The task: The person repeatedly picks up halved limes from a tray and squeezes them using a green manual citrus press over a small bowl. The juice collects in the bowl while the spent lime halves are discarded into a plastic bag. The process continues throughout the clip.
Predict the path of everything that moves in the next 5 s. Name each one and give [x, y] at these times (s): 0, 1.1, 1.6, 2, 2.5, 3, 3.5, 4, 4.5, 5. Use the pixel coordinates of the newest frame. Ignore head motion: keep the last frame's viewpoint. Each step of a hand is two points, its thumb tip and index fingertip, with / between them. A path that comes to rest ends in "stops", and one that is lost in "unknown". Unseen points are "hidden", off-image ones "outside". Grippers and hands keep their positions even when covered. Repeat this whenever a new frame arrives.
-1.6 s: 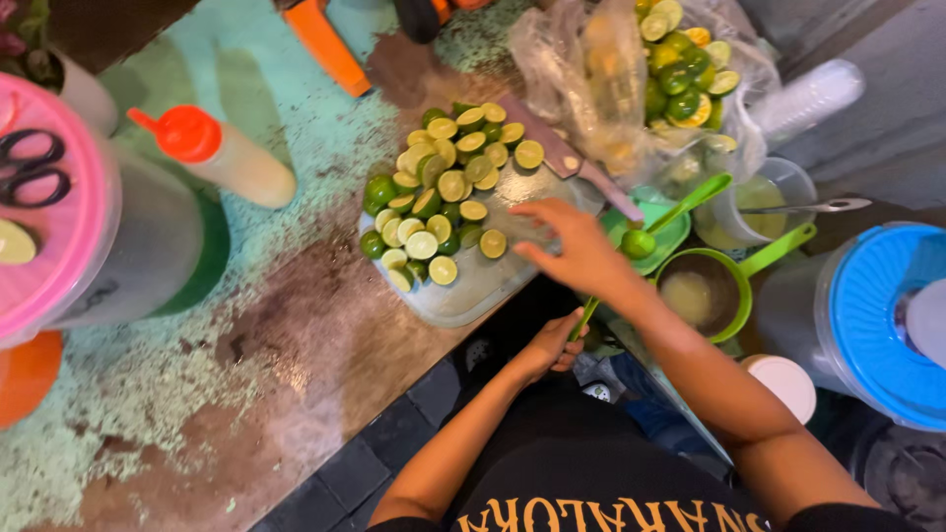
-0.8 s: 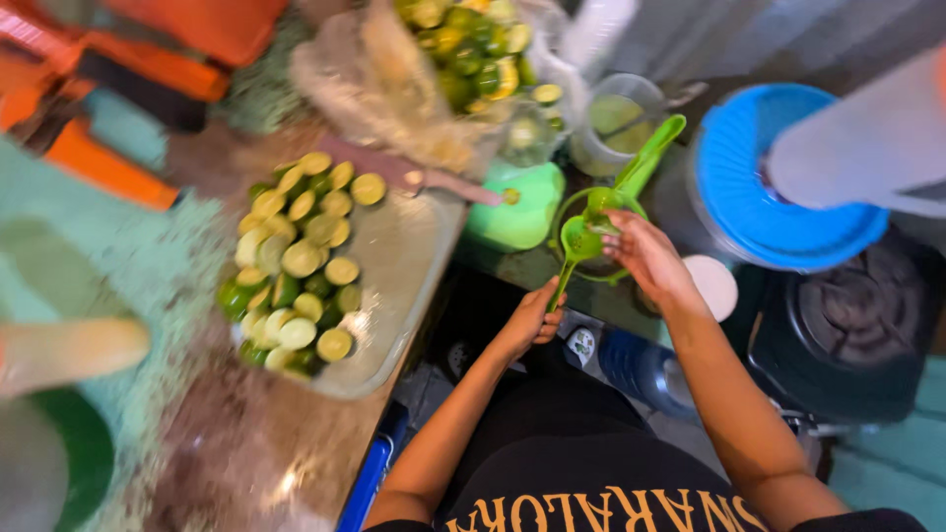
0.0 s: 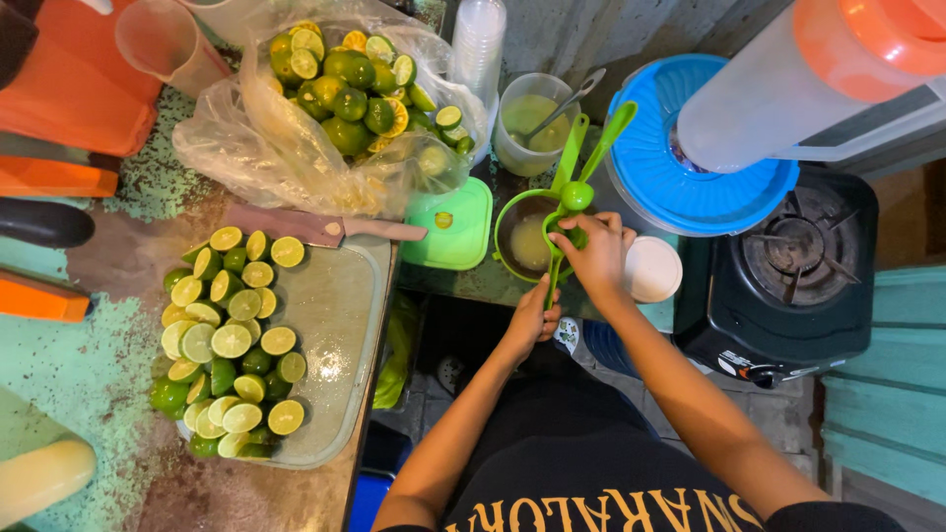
green citrus press: [569, 211] [553, 223] [562, 231] [564, 229] [561, 230] [558, 239] [563, 233] [559, 239] [558, 238] [551, 225]
lime half: [575, 236] [547, 226] hidden hidden hidden hidden hidden hidden hidden [547, 228]
left hand: [544, 277]/[555, 299] [533, 273]/[543, 296] [542, 278]/[550, 300] [547, 274]/[556, 297] [585, 297]/[576, 305] [576, 306]/[570, 309] [581, 303]/[575, 306] [584, 312]/[570, 316] [577, 314]/[567, 318] [534, 273]/[551, 297]
right hand: [551, 239]/[565, 226] [600, 171]/[590, 195] [580, 242]/[539, 263] [570, 257]/[544, 257] [569, 261]/[550, 257] [560, 273]/[549, 268] [560, 266]/[550, 263] [546, 261]/[549, 271] [544, 260]/[547, 271] [591, 195]/[576, 204]

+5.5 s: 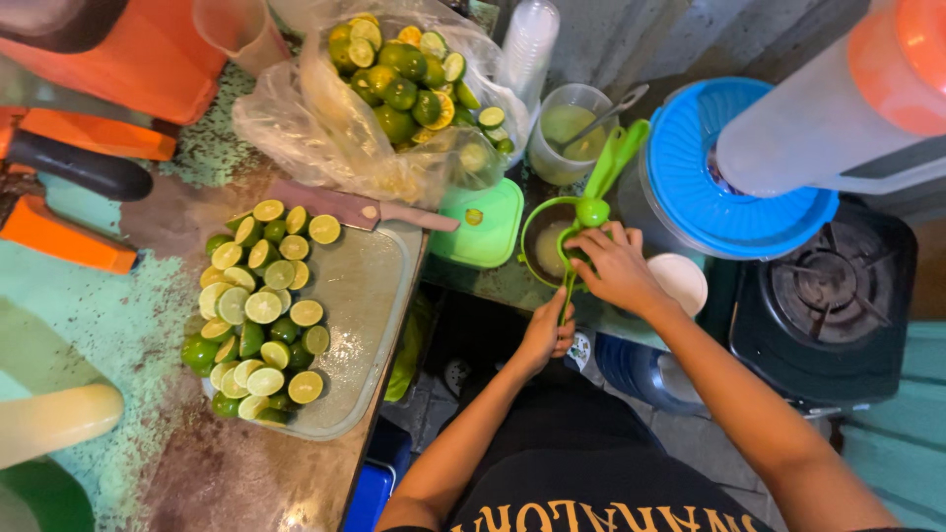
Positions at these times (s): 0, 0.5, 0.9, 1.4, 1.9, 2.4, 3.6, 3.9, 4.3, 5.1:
green citrus press: [587, 225] [575, 231] [550, 253] [442, 280] [472, 262] [598, 242] [588, 255] stops
lime half: [562, 208] [554, 167] hidden hidden hidden hidden hidden hidden hidden hidden
lime half: [316, 340] [316, 340] [316, 340] [299, 348] [372, 306] [597, 252] [580, 256] [582, 258] hidden hidden
left hand: [561, 288]/[567, 315] [553, 287]/[558, 314] [527, 309]/[532, 336] [436, 353]/[451, 376] [456, 339]/[468, 363] [562, 299]/[560, 328] [561, 296]/[563, 325] [563, 297]/[566, 324] [572, 301]/[575, 330] [597, 336]/[593, 327]
right hand: [572, 266]/[568, 247] [568, 159]/[557, 174] [490, 132]/[479, 131] [289, 390]/[260, 363] [356, 311]/[345, 308] [603, 254]/[605, 243] [656, 204]/[632, 224] [612, 251]/[590, 281] [597, 283]/[570, 284] [580, 291]/[576, 290]

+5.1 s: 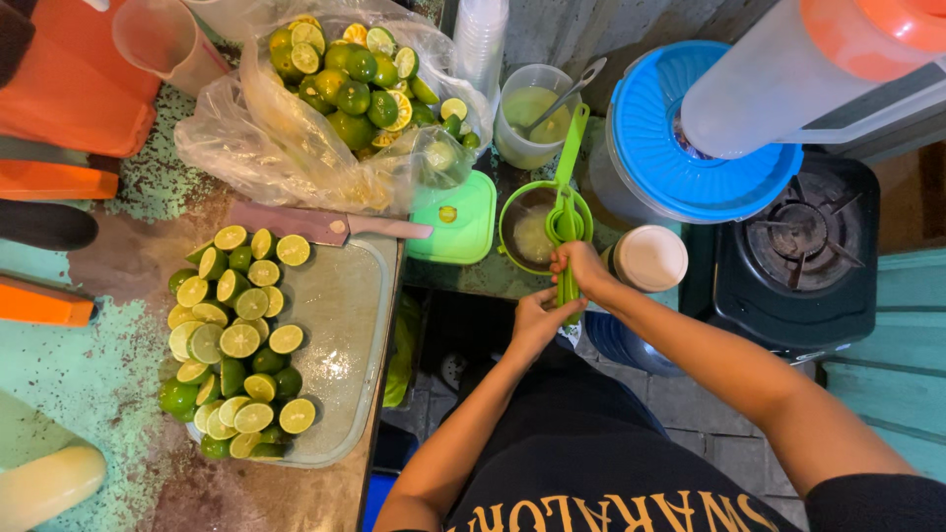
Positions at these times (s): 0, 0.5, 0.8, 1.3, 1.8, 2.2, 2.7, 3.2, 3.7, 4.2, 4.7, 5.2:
green citrus press: [565, 229] [561, 232] [552, 234] [558, 216] [563, 203] [560, 217] [539, 215] [446, 266] [443, 256] [577, 215] [588, 216] [559, 208]
lime half: hidden hidden hidden [554, 222] [545, 201] [537, 183] [501, 159] [463, 133] stops
lime half: [285, 338] [285, 338] [285, 338] [285, 338] [285, 338] [285, 338] [285, 338] [275, 338] [372, 301] [591, 226] [573, 235] [551, 226]
left hand: [582, 302]/[577, 294] [575, 306]/[575, 300] [582, 298]/[572, 292] [547, 271]/[556, 287] [546, 271]/[556, 288] [544, 271]/[554, 289] [529, 270]/[540, 287] [448, 342]/[462, 355] [446, 337]/[461, 351] [549, 277]/[557, 298] [559, 280]/[563, 298] [542, 272]/[551, 291]
right hand: [561, 260]/[557, 260] [559, 261]/[560, 270] [553, 259]/[550, 269] [609, 156]/[579, 186] [557, 247]/[550, 231] [554, 178]/[540, 185] [456, 141]/[449, 127] [277, 386]/[238, 371] [344, 322]/[333, 321] [609, 209]/[584, 218] [570, 246]/[571, 224] [609, 192]/[604, 184]

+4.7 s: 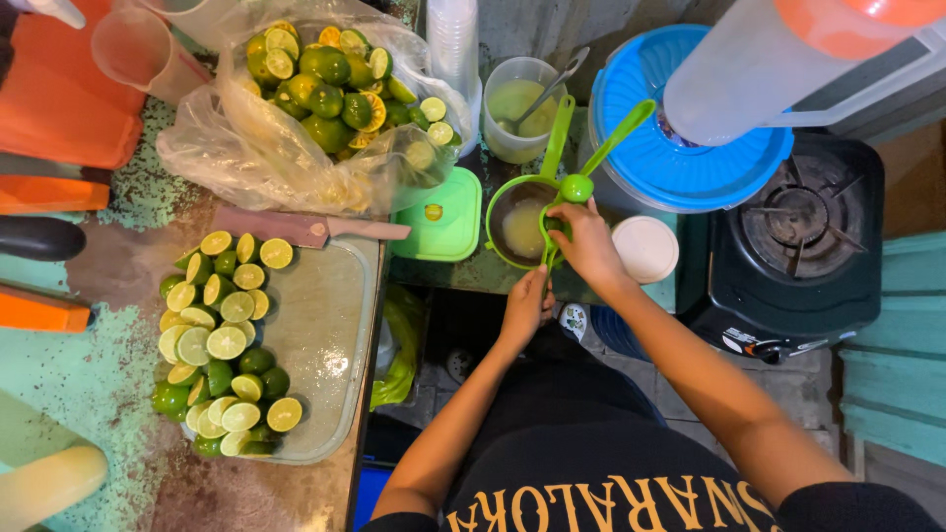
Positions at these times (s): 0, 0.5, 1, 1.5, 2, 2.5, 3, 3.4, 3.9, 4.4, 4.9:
green citrus press: [569, 204] [540, 197] [530, 197] [543, 208] [555, 210] [554, 210] [546, 213] [541, 218] [540, 218] [537, 219] [547, 193]
lime half: [557, 225] [536, 216] [528, 212] hidden hidden hidden hidden hidden hidden hidden hidden
left hand: [542, 269]/[548, 287] [525, 262]/[535, 280] [522, 260]/[533, 278] [528, 257]/[533, 277] [535, 257]/[548, 276] [572, 274]/[567, 288] [576, 284]/[556, 294] [573, 286]/[564, 296] [571, 283]/[566, 290] [549, 267]/[556, 258] [537, 261]/[545, 283]
right hand: [551, 235]/[550, 213] [583, 179]/[579, 171] [598, 124]/[576, 118] [568, 198]/[557, 207] [557, 245]/[541, 246] [554, 239]/[535, 241] [534, 241]/[539, 247] [531, 241]/[537, 249] [529, 241]/[537, 251] [543, 242]/[552, 258] [541, 233]/[530, 210]

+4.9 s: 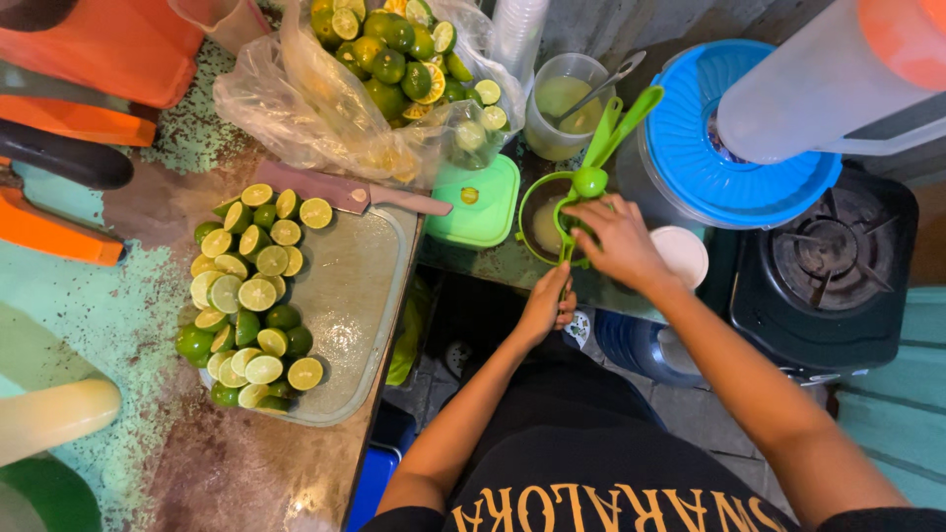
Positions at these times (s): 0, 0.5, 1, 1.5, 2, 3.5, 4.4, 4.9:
green citrus press: [582, 198] [579, 218] [563, 216] [557, 213] [466, 255] [601, 215] [585, 224] [589, 226]
lime half: [305, 374] [305, 374] [305, 374] [305, 374] [294, 385] [595, 238] [577, 226] hidden
left hand: [563, 264]/[568, 287] [559, 266]/[562, 291] [540, 268]/[547, 298] [526, 276]/[538, 303] [452, 323]/[473, 357] [561, 267]/[565, 301] [552, 260]/[561, 295] [566, 262]/[570, 292]
right hand: [574, 236]/[566, 211] [579, 190]/[566, 188] [499, 95]/[493, 75] [401, 232]/[382, 220] [276, 429]/[255, 390] [582, 241]/[585, 224] [640, 202]/[621, 220] [617, 245]/[562, 257]

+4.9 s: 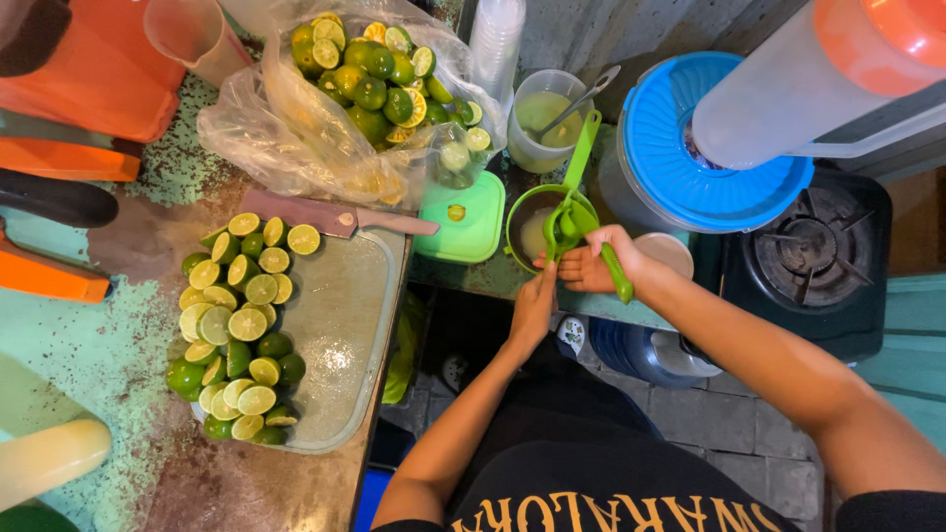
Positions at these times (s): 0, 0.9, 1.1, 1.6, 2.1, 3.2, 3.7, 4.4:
green citrus press: [569, 228] [571, 226] [564, 230] [565, 230] [559, 235] [563, 211] [575, 207] [556, 225]
lime half: hidden hidden hidden hidden hidden [556, 228] [568, 227] [416, 127]
left hand: [549, 265]/[556, 294] [595, 300]/[578, 296] [596, 306]/[582, 299] [599, 314]/[577, 308] [587, 316]/[575, 307] [552, 275]/[563, 295] [549, 271]/[555, 292] [539, 278]/[546, 300]
right hand: [597, 245]/[546, 260] [568, 264]/[555, 260] [562, 260]/[548, 262] [549, 252]/[554, 261] [545, 254]/[553, 265] [583, 211]/[568, 208] [566, 233]/[564, 221] [406, 132]/[409, 115]

